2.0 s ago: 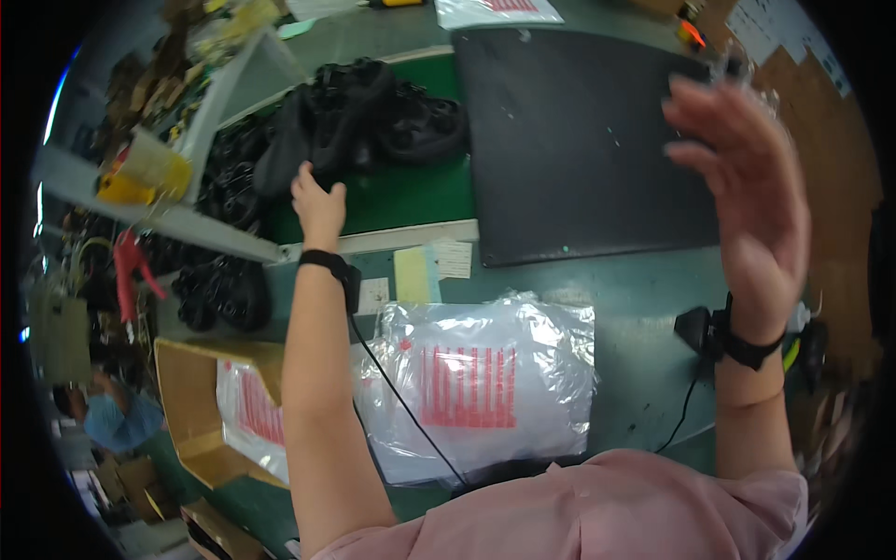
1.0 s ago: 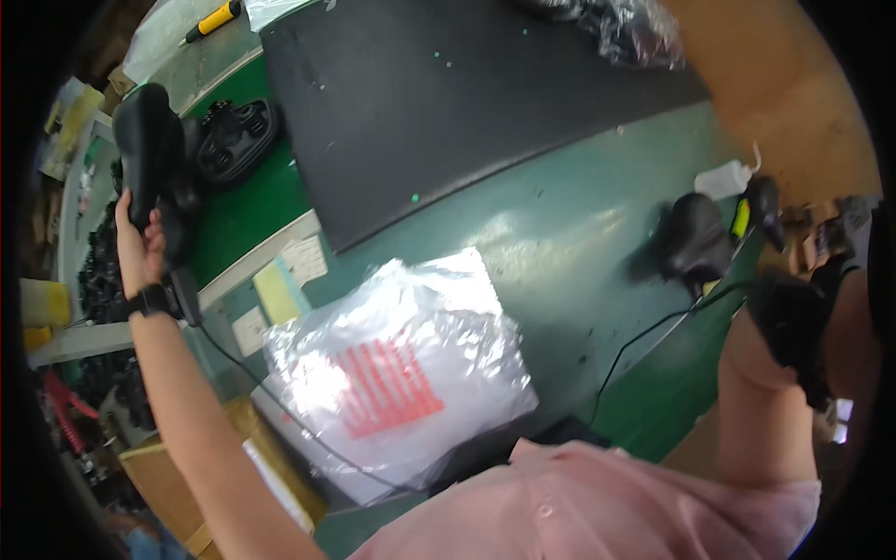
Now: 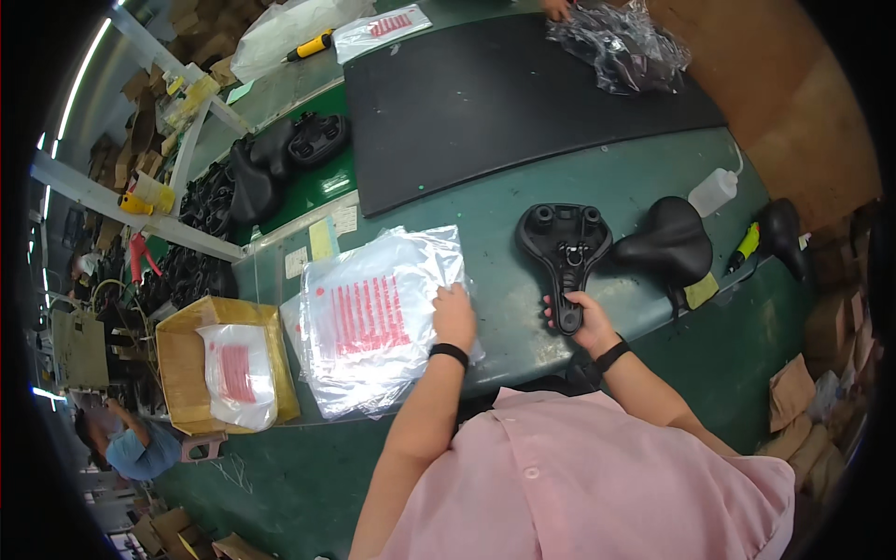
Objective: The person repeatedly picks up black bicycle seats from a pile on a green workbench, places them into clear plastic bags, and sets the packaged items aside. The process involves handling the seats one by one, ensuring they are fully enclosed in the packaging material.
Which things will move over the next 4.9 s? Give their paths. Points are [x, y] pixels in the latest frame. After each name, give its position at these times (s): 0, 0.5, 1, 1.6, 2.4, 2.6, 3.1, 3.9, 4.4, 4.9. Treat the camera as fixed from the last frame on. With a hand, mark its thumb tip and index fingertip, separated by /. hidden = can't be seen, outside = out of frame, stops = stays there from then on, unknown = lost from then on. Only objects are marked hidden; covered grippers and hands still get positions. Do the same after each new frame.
black bicycle seat: [564, 252] [562, 254] [445, 267] [426, 248] [387, 255] [432, 211] [528, 25] [528, 25] hidden hidden
black bicycle seat: [252, 185] [252, 185] [252, 185] [252, 185] [252, 185] [252, 185] [282, 191] [523, 233] [526, 247] [413, 249]
clear plastic bag: [385, 311] [391, 315] [374, 321] [383, 333] [390, 262] [433, 221] [528, 25] [528, 25] hidden hidden
clear plastic bag: hidden hidden hidden hidden hidden hidden [369, 300] [393, 318] [377, 315] [374, 321]
left hand: [459, 306]/[454, 293] [475, 318]/[466, 301] [412, 307]/[417, 314] [320, 350]/[327, 351] [471, 351]/[479, 332] [415, 283]/[424, 272] [278, 208]/[267, 212] [475, 323]/[456, 296] [433, 311]/[419, 323] [451, 318]/[435, 303]
right hand: [568, 294]/[553, 292] [564, 292]/[555, 294] [478, 322]/[466, 305] [452, 298]/[452, 268] [418, 304]/[421, 283] [462, 226]/[460, 227] [418, 192]/[413, 203] [559, 277]/[558, 263] [546, 294]/[540, 286] [457, 296]/[455, 275]

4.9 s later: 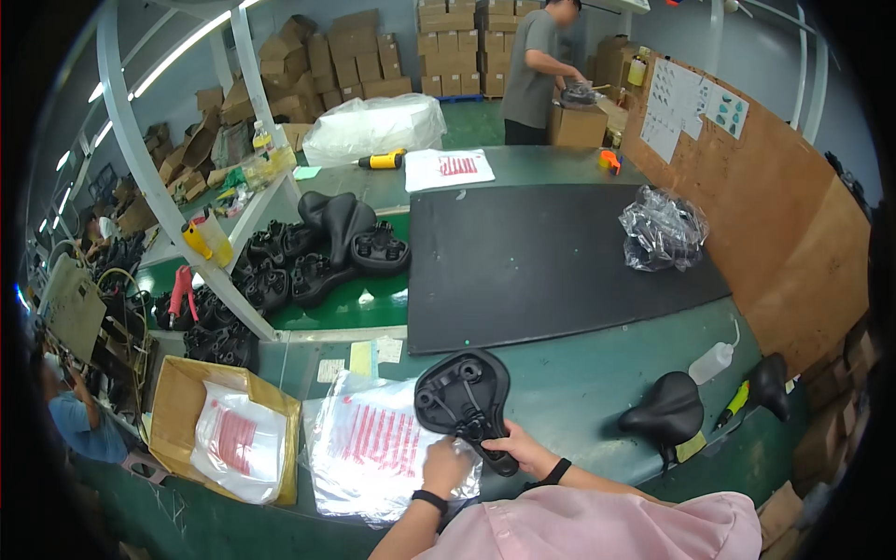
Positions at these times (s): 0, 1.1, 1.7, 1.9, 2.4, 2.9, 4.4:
black bicycle seat: [466, 402] [544, 412] [439, 407] [458, 395] [420, 433] [472, 384] [575, 193]
black bicycle seat: hidden [344, 286] [344, 286] [344, 286] [344, 286] [344, 286] [429, 371]
clear plastic bag: [392, 445] [399, 437] [404, 446] [411, 453] [396, 434] [483, 390] [575, 193]
left hand: [468, 458]/[454, 443] [445, 443]/[443, 446] [366, 450]/[374, 449] [347, 458]/[355, 458] [408, 456]/[413, 448] [534, 476]/[546, 458] [446, 401]/[415, 333]
right hand: [485, 443]/[483, 424] [551, 441]/[546, 437] [458, 438]/[459, 422] [472, 432]/[477, 409] [466, 462]/[455, 436] [496, 408]/[496, 401] [487, 414]/[465, 440]

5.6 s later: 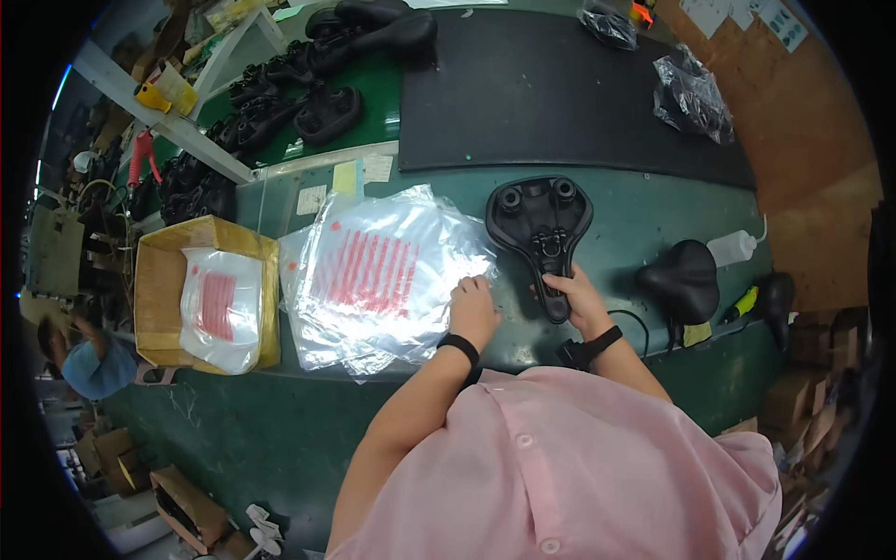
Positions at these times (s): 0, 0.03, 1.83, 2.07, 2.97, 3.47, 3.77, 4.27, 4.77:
black bicycle seat: [540, 234] [540, 234] [417, 286] [444, 251] [629, 30] [629, 30] [629, 30] hidden hidden
black bicycle seat: [328, 113] [328, 113] [328, 113] [328, 113] [364, 90] [397, 133] [470, 213] [603, 248] [586, 244]
clear plastic bag: [395, 277] [395, 278] [401, 269] [443, 238] [629, 30] [629, 30] [629, 30] hidden hidden
left hand: [489, 296]/[479, 283] [487, 295]/[477, 283] [382, 282]/[388, 273] [425, 318]/[431, 306] [371, 116]/[355, 134] [377, 213]/[374, 188] [429, 234]/[431, 205] [474, 313]/[466, 301] [446, 297]/[444, 299]
right hand: [547, 276]/[546, 264] [546, 276]/[546, 263] [471, 312]/[459, 284] [476, 303]/[474, 280] [483, 177]/[479, 176] [523, 182]/[500, 181] [559, 299]/[528, 275] [572, 268]/[553, 280] [564, 265]/[547, 272]

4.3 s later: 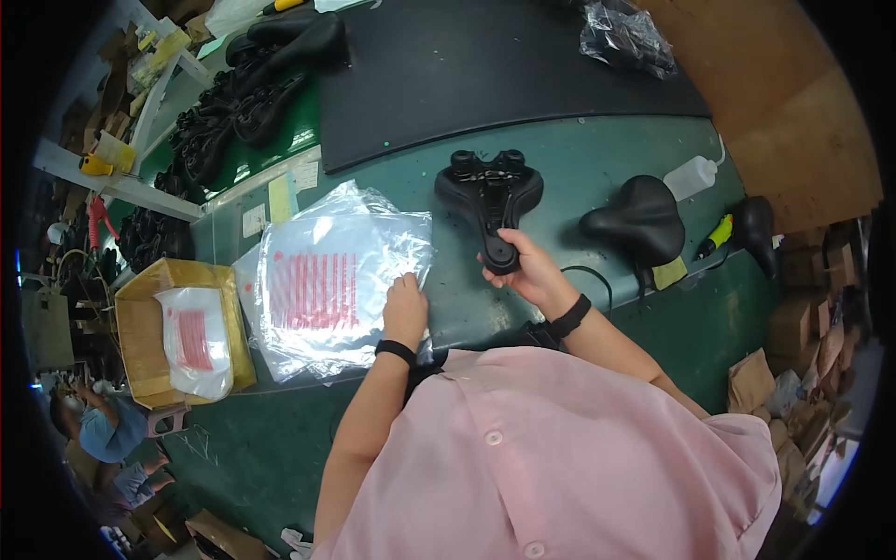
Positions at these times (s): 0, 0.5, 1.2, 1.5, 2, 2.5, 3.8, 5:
black bicycle seat: [490, 199] [490, 200] [385, 234] [391, 228] [395, 239] [413, 219] [420, 222] outside
black bicycle seat: [266, 112] [266, 112] [266, 112] [266, 112] [266, 112] [266, 112] [266, 112] [291, 241]
clear plastic bag: [347, 280] [353, 285] [358, 294] [361, 293] [359, 285] [385, 298] [442, 227] outside
left hand: [425, 295]/[413, 285] [393, 285]/[393, 288] [355, 295]/[354, 296] [396, 299]/[379, 279] [396, 302]/[386, 307] [293, 315]/[295, 313] [458, 308]/[484, 270] [266, 279]/[285, 259]
right hand: [503, 230]/[487, 246] [497, 229]/[483, 239] [406, 276]/[402, 261] [405, 273]/[400, 260] [423, 286]/[405, 275] [429, 267]/[420, 249] [431, 241]/[432, 223] [342, 186]/[340, 176]

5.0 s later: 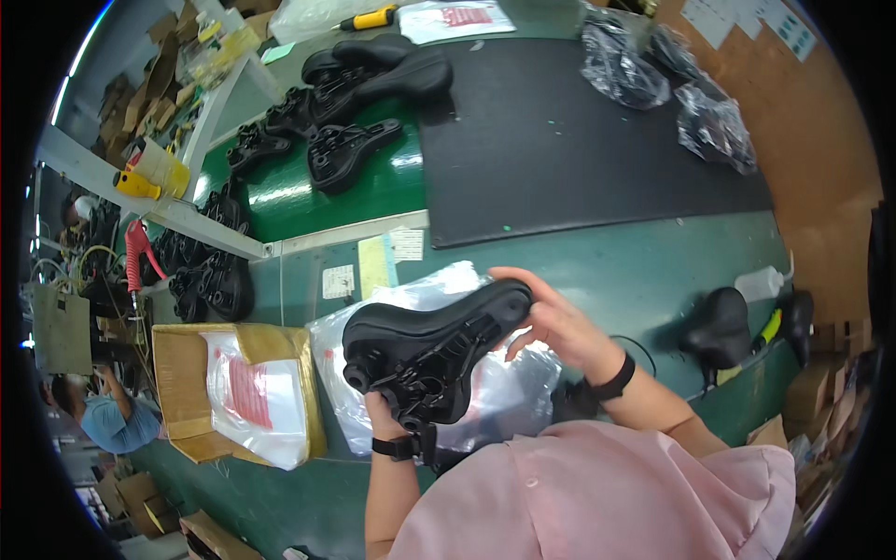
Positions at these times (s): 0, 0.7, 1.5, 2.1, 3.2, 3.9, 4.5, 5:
black bicycle seat: [427, 350] [623, 316] [602, 296] [504, 326] [510, 300] [478, 353] [583, 173] [598, 79]
black bicycle seat: [344, 151] [344, 151] [344, 151] [344, 151] [344, 151] [344, 151] [344, 151] [377, 172]
clear plastic bag: hidden [452, 358] [446, 354] [429, 363] [472, 379] [472, 371] [592, 196] [593, 79]
left hand: [369, 367]/[389, 344] [540, 393]/[530, 376] [529, 374]/[525, 367] [506, 387]/[499, 390] [403, 398]/[403, 404] [515, 431]/[525, 415] [540, 412]/[550, 377] [441, 399]/[428, 373]
right hand: [520, 319]/[493, 287] [637, 358]/[626, 353] [598, 334]/[583, 340] [527, 378]/[521, 364] [541, 367]/[541, 331] [545, 398]/[533, 375] [594, 210]/[579, 202] [416, 135]/[387, 123]

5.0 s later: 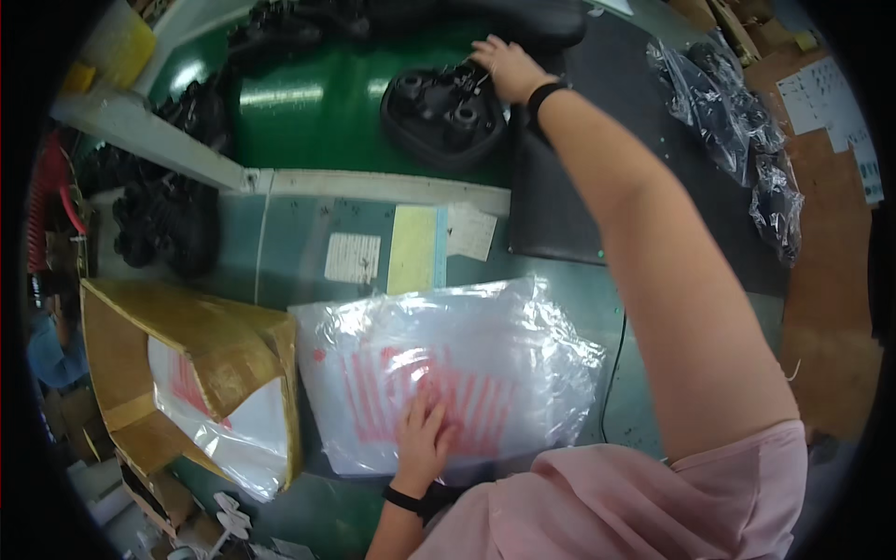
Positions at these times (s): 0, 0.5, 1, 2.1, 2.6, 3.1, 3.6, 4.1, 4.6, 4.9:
black bicycle seat: [445, 112] [516, 181] [656, 383] [645, 398] [662, 494] [699, 449] [595, 492] [670, 453] [833, 290] [833, 290]
clear plastic bag: [455, 378] [455, 378] [462, 385] [529, 482] [574, 513] [590, 500] [637, 533] [668, 443] [833, 290] [833, 290]
left hand: [455, 429]/[446, 397] [416, 382]/[410, 354] [530, 394]/[529, 379] [392, 450]/[396, 454] [558, 446]/[551, 445] [471, 451]/[473, 441] [538, 479]/[553, 467] [642, 510]/[660, 501] [512, 479]/[519, 459] [496, 498]/[500, 480]
right hand: [500, 80]/[468, 50] [551, 210]/[566, 170] [629, 412]/[646, 380] [600, 399]/[605, 365] [594, 465]/[581, 434] [619, 430]/[635, 387] [574, 438]/[574, 418] [589, 407]/[594, 365] [682, 385]/[668, 386] [712, 410]/[702, 395]

